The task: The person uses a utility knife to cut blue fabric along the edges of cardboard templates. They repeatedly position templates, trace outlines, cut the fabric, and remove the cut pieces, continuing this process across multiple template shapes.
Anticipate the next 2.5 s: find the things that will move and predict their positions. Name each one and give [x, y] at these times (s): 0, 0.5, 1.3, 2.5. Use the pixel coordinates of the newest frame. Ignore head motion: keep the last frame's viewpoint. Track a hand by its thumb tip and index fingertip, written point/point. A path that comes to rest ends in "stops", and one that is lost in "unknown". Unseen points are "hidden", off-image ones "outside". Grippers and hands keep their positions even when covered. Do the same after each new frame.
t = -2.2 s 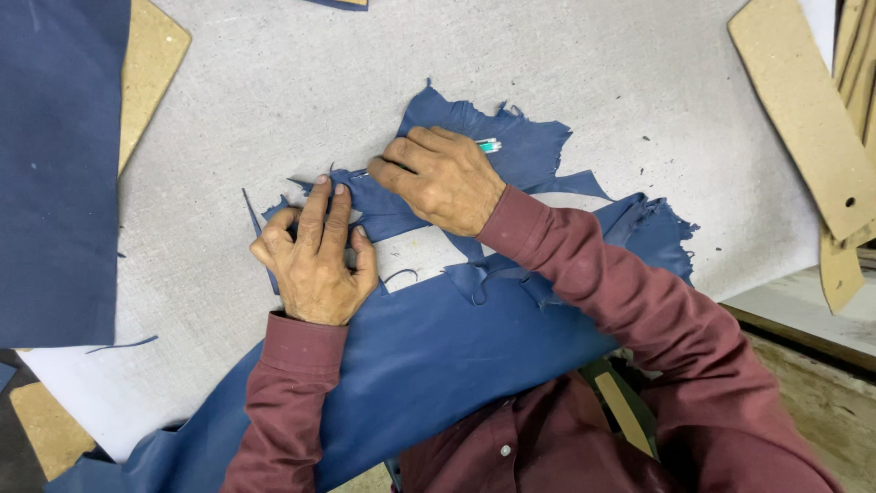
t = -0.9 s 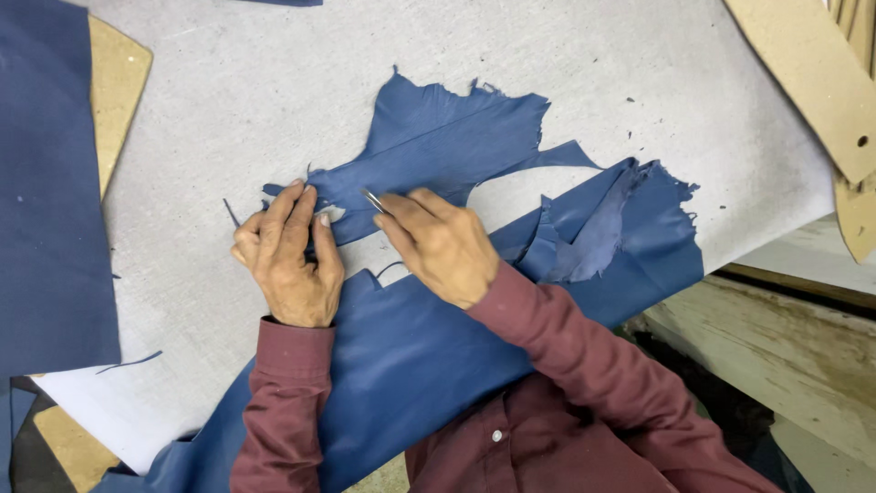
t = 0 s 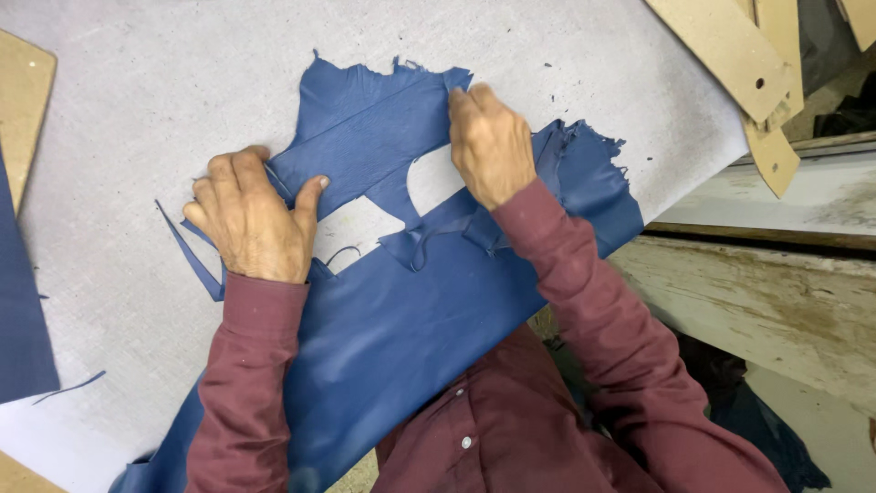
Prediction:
teal utility knife: [413, 199] [490, 183] [290, 323] [559, 217]
blue fabric strip: [367, 141] [285, 163] [201, 388] hidden
left hand: [317, 183]/[272, 161] [228, 182]/[203, 197] [74, 428]/[85, 405] unknown
right hand: [457, 110]/[454, 92] [462, 189]/[475, 160] [258, 358]/[254, 341] [510, 232]/[530, 183]

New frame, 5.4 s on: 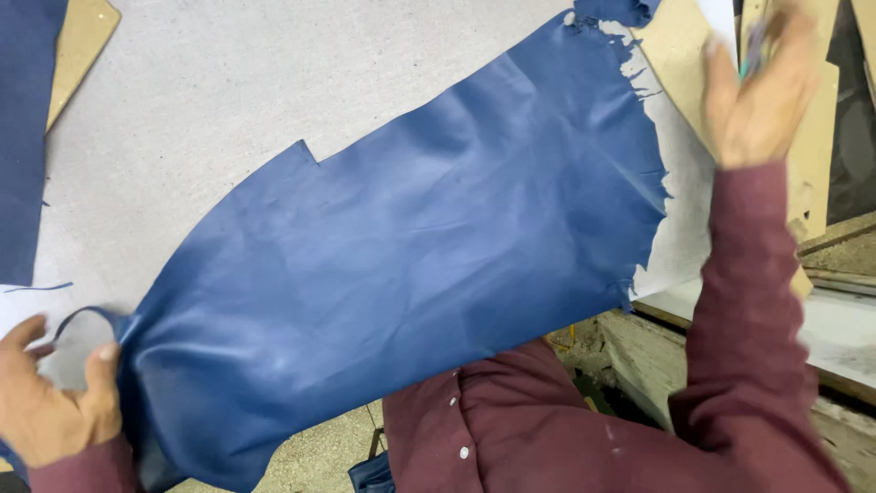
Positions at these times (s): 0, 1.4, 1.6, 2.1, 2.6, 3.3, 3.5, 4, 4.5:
teal utility knife: [753, 52] [630, 318] [630, 333] [617, 258] [627, 253] [765, 266] [830, 231] outside [764, 196]
large blue fabric sheet: [404, 260] [371, 274] [359, 257] [338, 282] [321, 285] [548, 182] stops
long rectangular cardboard template: [680, 62] [680, 62] [680, 62] [680, 62] [680, 62] [680, 62] [680, 62] [672, 118] [608, 278]
cardboard templates marked F/2 XL: hidden hidden hidden hidden hidden [820, 36] [820, 36] [820, 36] [756, 62]
left hand: [101, 349]/[54, 336] [368, 260]/[276, 201] [570, 202]/[498, 118] [521, 217]/[454, 144] [226, 271]/[111, 246] [507, 342]/[501, 294] [599, 314]/[592, 280] [743, 186]/[757, 112] [681, 167]/[655, 118]
right hand: [713, 47]/[767, 6] [613, 296]/[633, 289] [610, 311]/[631, 301] [587, 251]/[608, 247] [596, 241]/[619, 243] [750, 247]/[784, 232] [813, 215]/[861, 197] [836, 180]/outside [728, 203]/[780, 174]

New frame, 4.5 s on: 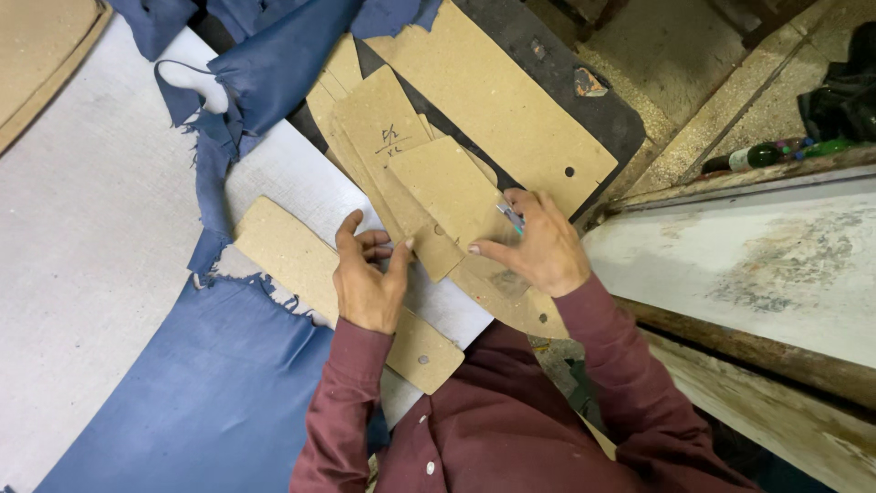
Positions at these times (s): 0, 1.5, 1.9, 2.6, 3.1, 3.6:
teal utility knife: [511, 218] [485, 262] [478, 247] [593, 232] [554, 152] [623, 83]
tapered cardboard template with triangular hole: [456, 205] [403, 261] [352, 294] stops
cardboard templates marked F/2 XL: [383, 151] [312, 229] [290, 201] [281, 199] stops
long curved cardboard template: [520, 301] [520, 301] [520, 301] [500, 174] [540, 331] [540, 331]
small pale cardboard template with round hole: hidden hidden [425, 219] [527, 163] [442, 244] [442, 244]
wide long cardboard template: [493, 107] [493, 107] [493, 107] [493, 107] [478, 96] [517, 93]
left hand: [406, 248]/[360, 218] [301, 300]/[294, 285] [322, 309]/[284, 294] stops
right hand: [480, 243]/[515, 188] [453, 274]/[438, 241] [447, 276]/[484, 222] [549, 235]/[556, 226] [515, 178]/[580, 115] [584, 97]/[606, 97]

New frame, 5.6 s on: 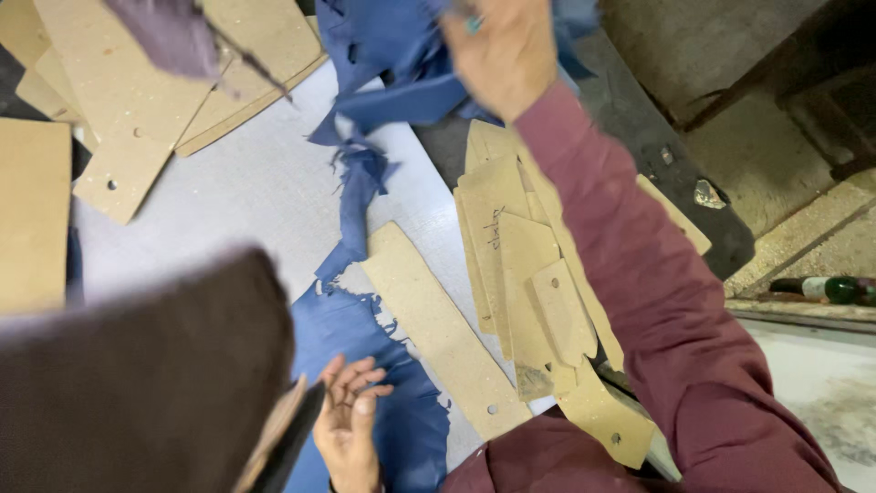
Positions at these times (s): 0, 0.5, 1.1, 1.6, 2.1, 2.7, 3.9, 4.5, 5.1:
teal utility knife: [472, 22] [480, 401] [569, 377] [582, 385] [564, 413] [563, 368] outside [376, 325] [404, 357]
long rectangular cardboard template: [441, 329] [441, 329] [441, 329] [441, 329] [441, 329] [468, 288] [554, 338] [243, 399] [258, 380]
crumpled blue fabric offcut: [404, 62] [297, 323] [244, 261] [294, 255] stops
left hand: [367, 391]/[340, 352] [316, 402]/[303, 370] [209, 293]/[148, 255] [315, 237]/[247, 199] [446, 401]/[370, 372] [266, 443]/[194, 410] [340, 389]/[291, 327] [210, 468]/[170, 432] [218, 443]/[191, 408]
right hand: [444, 14]/[454, 2] [388, 470]/[362, 451] [543, 375]/[571, 327] [513, 388]/[564, 312] [495, 418]/[525, 372] [512, 383]/[565, 354] [622, 475]/[624, 450] [355, 333]/[358, 306] [398, 341]/[389, 316]

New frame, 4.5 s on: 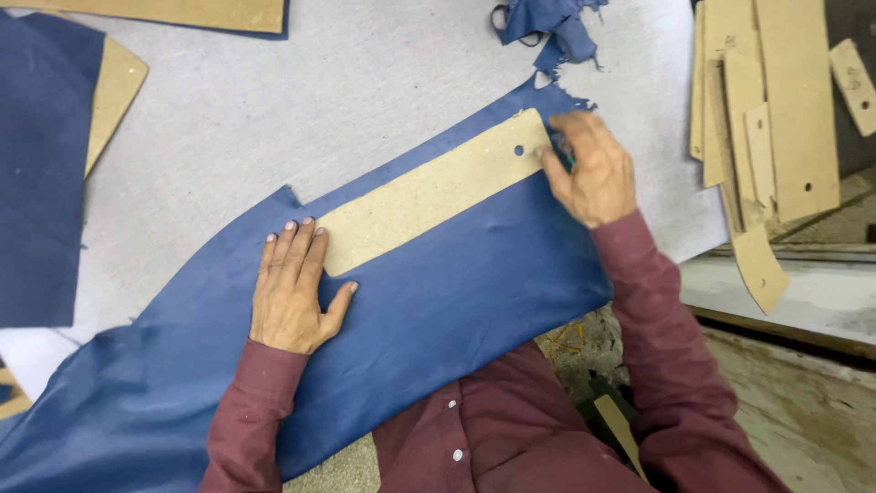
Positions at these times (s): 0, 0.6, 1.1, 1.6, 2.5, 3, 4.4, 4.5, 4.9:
teal utility knife: [563, 148] [565, 195] [598, 190] [573, 216] [444, 238] [677, 138] [617, 153] [562, 159] [417, 164]
long rectangular cardboard template: [431, 192] [460, 164] [461, 161] [454, 167] stops
left hand: [344, 280]/[313, 232] [354, 257]/[333, 214] [360, 252]/[339, 207] [372, 249]/[349, 202] [387, 220]/[446, 169] [362, 217]/[419, 182] [484, 216]/[492, 166] [492, 257]/[466, 191] [520, 289]/[461, 217]
right hand: [534, 155]/[547, 126] [558, 180]/[560, 151] [573, 192]/[599, 154] [566, 219]/[572, 205] [376, 280]/[366, 264] [612, 148]/[610, 131] [595, 161]/[600, 144] [538, 157]/[538, 139] [351, 219]/[316, 200]

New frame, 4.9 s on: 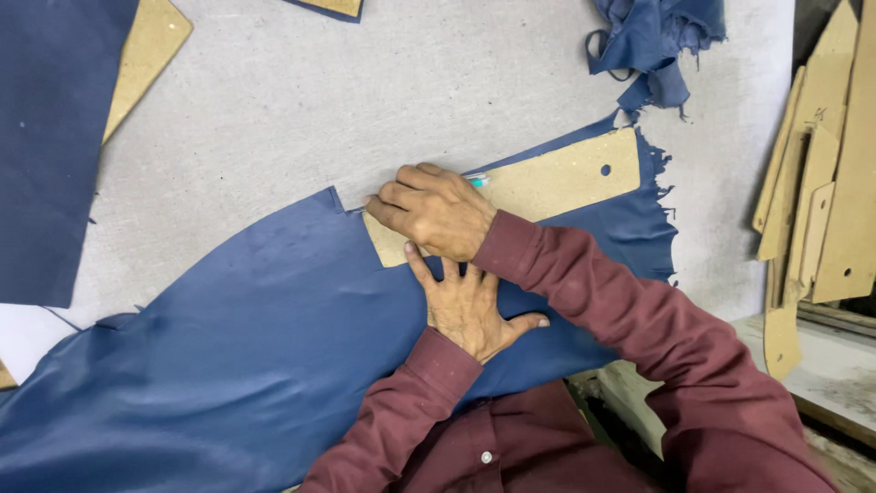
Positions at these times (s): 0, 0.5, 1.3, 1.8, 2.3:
teal utility knife: [472, 181] [625, 151] [402, 266] [393, 258] [497, 329]
left hand: [546, 323]/[498, 236] [528, 342]/[488, 247] [420, 183]/[490, 165] [440, 192]/[509, 159] [439, 228]/[448, 149]
right hand: [389, 227]/[356, 201] [543, 186]/[524, 163] [405, 272]/[408, 247] [382, 275]/[379, 246] [482, 303]/[482, 284]

